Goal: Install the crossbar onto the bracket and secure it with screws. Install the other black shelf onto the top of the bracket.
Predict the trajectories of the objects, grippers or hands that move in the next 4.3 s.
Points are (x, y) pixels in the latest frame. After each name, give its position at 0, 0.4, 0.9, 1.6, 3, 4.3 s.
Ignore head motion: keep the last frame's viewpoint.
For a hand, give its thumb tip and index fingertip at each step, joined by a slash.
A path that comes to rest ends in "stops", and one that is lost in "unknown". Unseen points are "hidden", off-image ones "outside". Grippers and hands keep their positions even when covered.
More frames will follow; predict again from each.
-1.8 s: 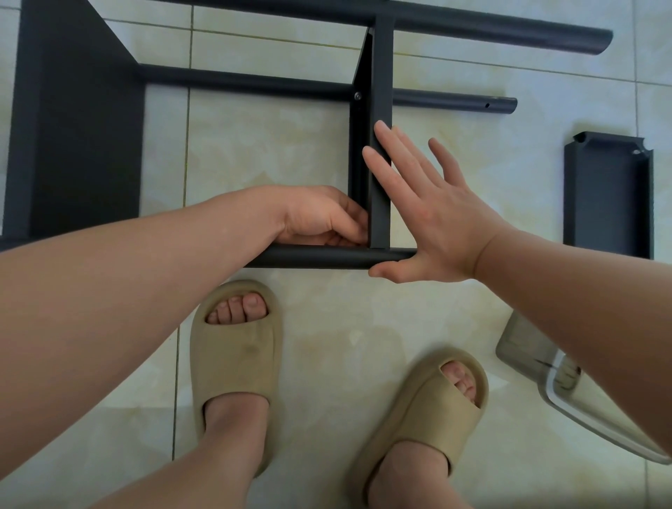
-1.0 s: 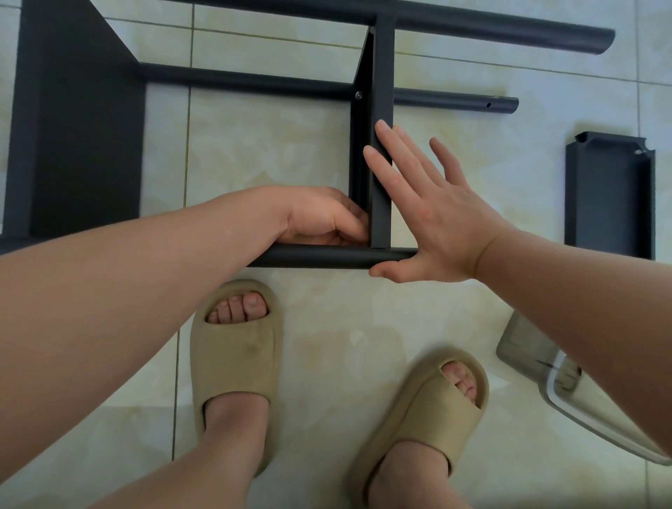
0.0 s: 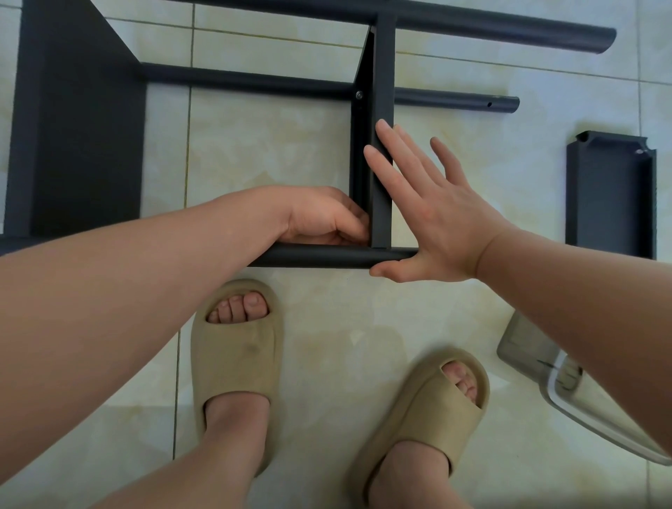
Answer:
black metal rack frame: (371, 131) (370, 131) (371, 130) (376, 139) outside outside
left hand: (363, 243)/(372, 248) (362, 243)/(374, 245) (359, 247)/(380, 242) (382, 100)/(398, 93) unknown
right hand: (368, 264)/(375, 147) (368, 264)/(375, 147) (368, 264)/(375, 147) (411, 248)/(418, 194) outside unknown

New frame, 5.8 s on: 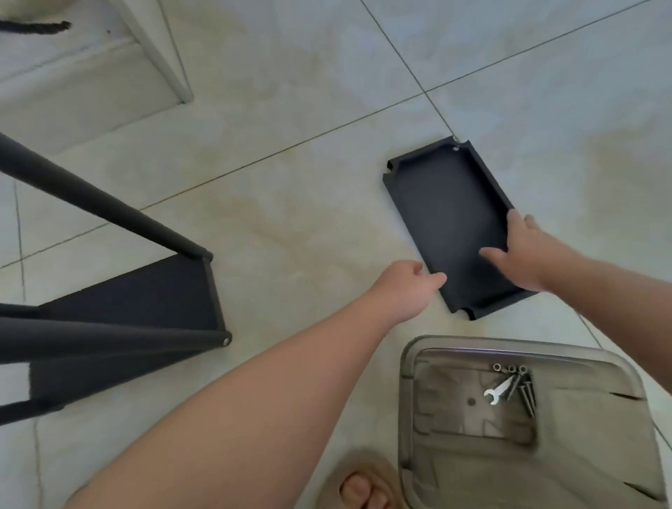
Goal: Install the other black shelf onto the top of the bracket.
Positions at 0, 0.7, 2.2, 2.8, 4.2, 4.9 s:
black tray shelf: (460, 228) (450, 255) hidden hidden hidden hidden
left hand: (442, 275)/(427, 272) (341, 290)/(366, 281) unknown
right hand: (482, 248)/(511, 218) (503, 233)/(512, 246) unknown

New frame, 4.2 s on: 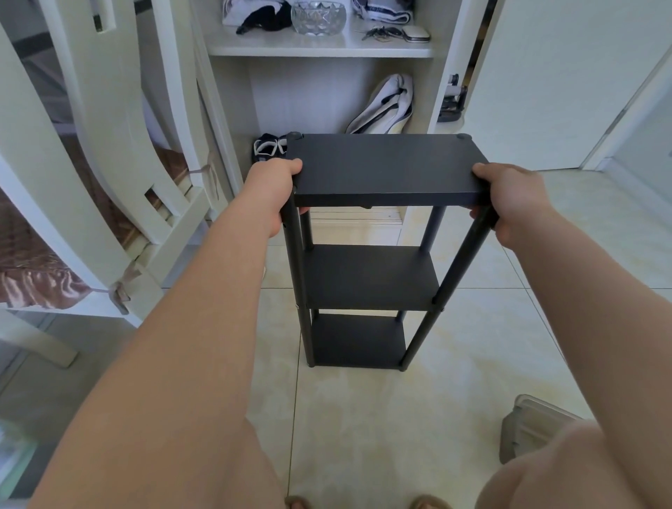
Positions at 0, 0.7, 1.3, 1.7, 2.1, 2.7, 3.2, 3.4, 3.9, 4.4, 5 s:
black tray shelf: (386, 168) (390, 171) (390, 174) (390, 173) (391, 173) (392, 178) (390, 182) (391, 182) (393, 183) (390, 188) (388, 191)
left hand: (299, 165)/(300, 168) (301, 170)/(301, 172) (303, 176)/(303, 179) (301, 168)/(303, 175) (301, 173)/(299, 179) (300, 176)/(303, 183) (303, 177)/(306, 181) (303, 176)/(307, 181) (311, 179)/(311, 189) (309, 182)/(309, 191) (309, 189)/(310, 196)
right hand: (474, 167)/(475, 171) (476, 173)/(480, 178) (478, 178)/(478, 181) (478, 168)/(476, 179) (479, 166)/(478, 179) (485, 176)/(478, 185) (482, 177)/(477, 186) (481, 179)/(477, 186) (482, 179)/(477, 189) (474, 183)/(471, 192) (475, 191)/(469, 196)

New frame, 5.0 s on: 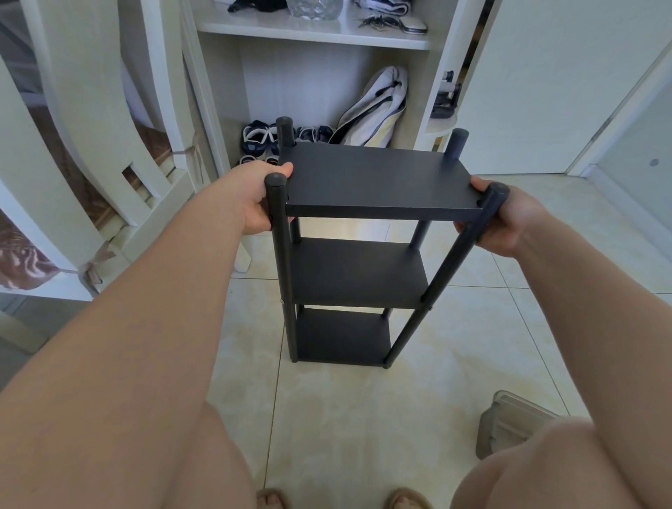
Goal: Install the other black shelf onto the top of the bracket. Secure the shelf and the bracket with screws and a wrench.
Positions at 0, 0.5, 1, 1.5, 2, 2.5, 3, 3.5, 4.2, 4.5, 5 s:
black metal rack frame: (357, 272) (357, 272) (357, 272) (357, 272) (357, 277) (369, 269) (427, 284) (417, 293) (356, 304) (333, 297) (333, 292)
black tray shelf: (378, 179) (376, 190) (377, 188) (378, 188) (378, 188) (403, 171) (528, 206) (537, 280) (454, 313) (427, 300) (429, 287)
left hand: (296, 173)/(297, 181) (297, 178)/(299, 186) (295, 179)/(296, 187) (288, 165)/(297, 184) (310, 268)/(308, 249) (336, 227)/(326, 246) (484, 241)/(456, 245) (509, 293)/(495, 294) (441, 334)/(420, 324) (417, 315)/(400, 311) (469, 329)/(467, 318)
right hand: (465, 184)/(460, 188) (457, 199)/(453, 201) (460, 190)/(461, 199) (475, 192)/(463, 197) (491, 156)/(474, 177) (482, 193)/(476, 193) (558, 262)/(562, 247) (581, 298)/(597, 273) (491, 334)/(488, 329) (464, 317)/(462, 314) (500, 355)/(494, 345)

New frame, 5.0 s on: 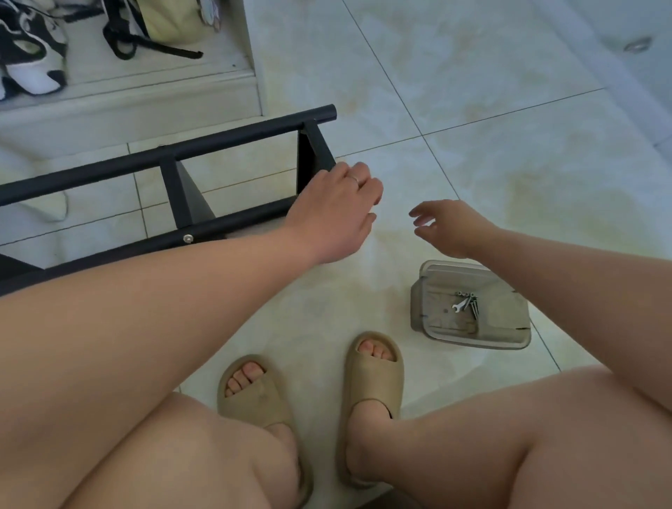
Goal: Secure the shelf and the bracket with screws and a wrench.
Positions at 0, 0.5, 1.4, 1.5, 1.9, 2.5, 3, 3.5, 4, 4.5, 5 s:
black metal rack frame: (191, 210) (213, 242) (213, 242) (213, 242) (213, 242) (213, 242) (184, 195) (181, 183) stops
black tray shelf: (314, 163) (324, 196) (324, 196) (324, 196) (324, 196) (324, 196) (326, 196) (322, 183) (325, 189) stops
silver screw: hidden hidden hidden hidden hidden (442, 285) (372, 201) (341, 183) (347, 196) (346, 201) (351, 202)
left hand: (371, 211)/(367, 195) (421, 303)/(428, 279) (430, 296)/(422, 298) (430, 295)/(423, 298) (430, 295)/(423, 297) (404, 283)/(389, 286) (327, 168)/(326, 172) (321, 162)/(319, 187) (335, 178)/(326, 197) (337, 183)/(326, 201) (334, 183)/(328, 202)
right hand: (419, 228)/(411, 216) (470, 277)/(461, 282) (478, 301)/(469, 298) (480, 302)/(469, 296) (474, 300)/(465, 295) (450, 278)/(445, 280) (378, 200)/(382, 200) (358, 192)/(355, 192) (365, 197)/(361, 199) (360, 200)/(357, 203) (370, 201)/(365, 203)

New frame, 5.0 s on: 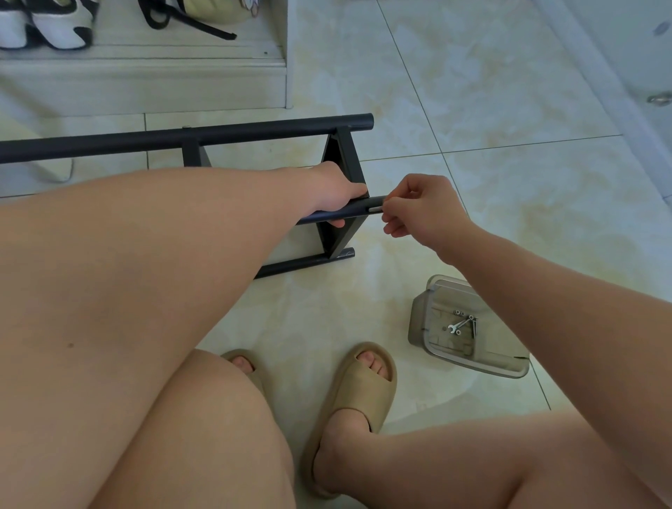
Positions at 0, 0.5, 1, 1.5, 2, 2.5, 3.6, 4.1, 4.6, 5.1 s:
black metal rack frame: (196, 160) (199, 157) (223, 161) (225, 159) (225, 163) (226, 163) (226, 159) (224, 158) (225, 162) (239, 182)
black tray shelf: (344, 194) (347, 195) (367, 203) (368, 203) (368, 205) (369, 204) (367, 202) (366, 202) (367, 205) (374, 207)
silver screw: (376, 209) (384, 209) (400, 210) (401, 219) (392, 224) (396, 222) hidden hidden hidden hidden
left hand: (359, 187)/(350, 205) (367, 184)/(353, 201) (391, 195)/(373, 213) (393, 196)/(376, 213) (398, 200)/(378, 215) (395, 199)/(378, 212) (394, 195)/(381, 211) (396, 196)/(379, 211) (393, 199)/(380, 213) (375, 212)/(345, 233)
right hand: (395, 210)/(390, 212) (399, 215)/(399, 215) (415, 218)/(414, 219) (415, 226)/(415, 227) (399, 226)/(401, 230) (401, 230)/(408, 229) (397, 224)/(401, 226) (403, 222)/(404, 228) (392, 221)/(407, 199) (399, 225)/(408, 227)

